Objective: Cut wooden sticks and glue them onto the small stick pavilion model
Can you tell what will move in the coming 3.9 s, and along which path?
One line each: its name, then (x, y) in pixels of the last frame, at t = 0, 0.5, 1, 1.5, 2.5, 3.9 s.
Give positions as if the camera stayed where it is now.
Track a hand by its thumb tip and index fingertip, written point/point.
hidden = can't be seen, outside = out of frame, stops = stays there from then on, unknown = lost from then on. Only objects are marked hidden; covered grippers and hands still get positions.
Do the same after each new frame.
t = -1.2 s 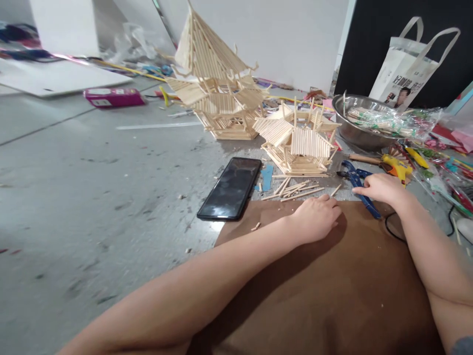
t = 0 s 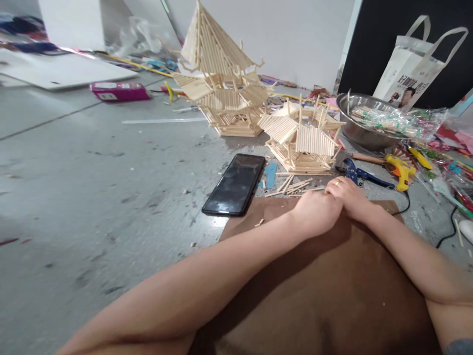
left hand: (334, 210)/(331, 212) (326, 186)/(325, 188) (342, 170)/(344, 176) (341, 173)/(343, 174) (339, 171)/(341, 170) (338, 181)/(339, 168)
right hand: (329, 196)/(327, 196) (342, 173)/(343, 170) (336, 162)/(330, 170) (334, 160)/(333, 172) (346, 163)/(342, 170) (360, 189)/(362, 189)

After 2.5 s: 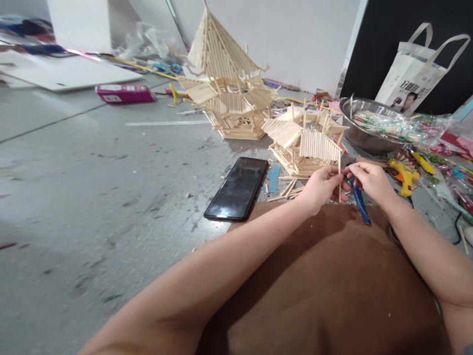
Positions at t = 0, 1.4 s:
left hand: (343, 176)/(345, 175) (342, 186)/(343, 173)
right hand: (351, 168)/(346, 174) (364, 194)/(365, 194)

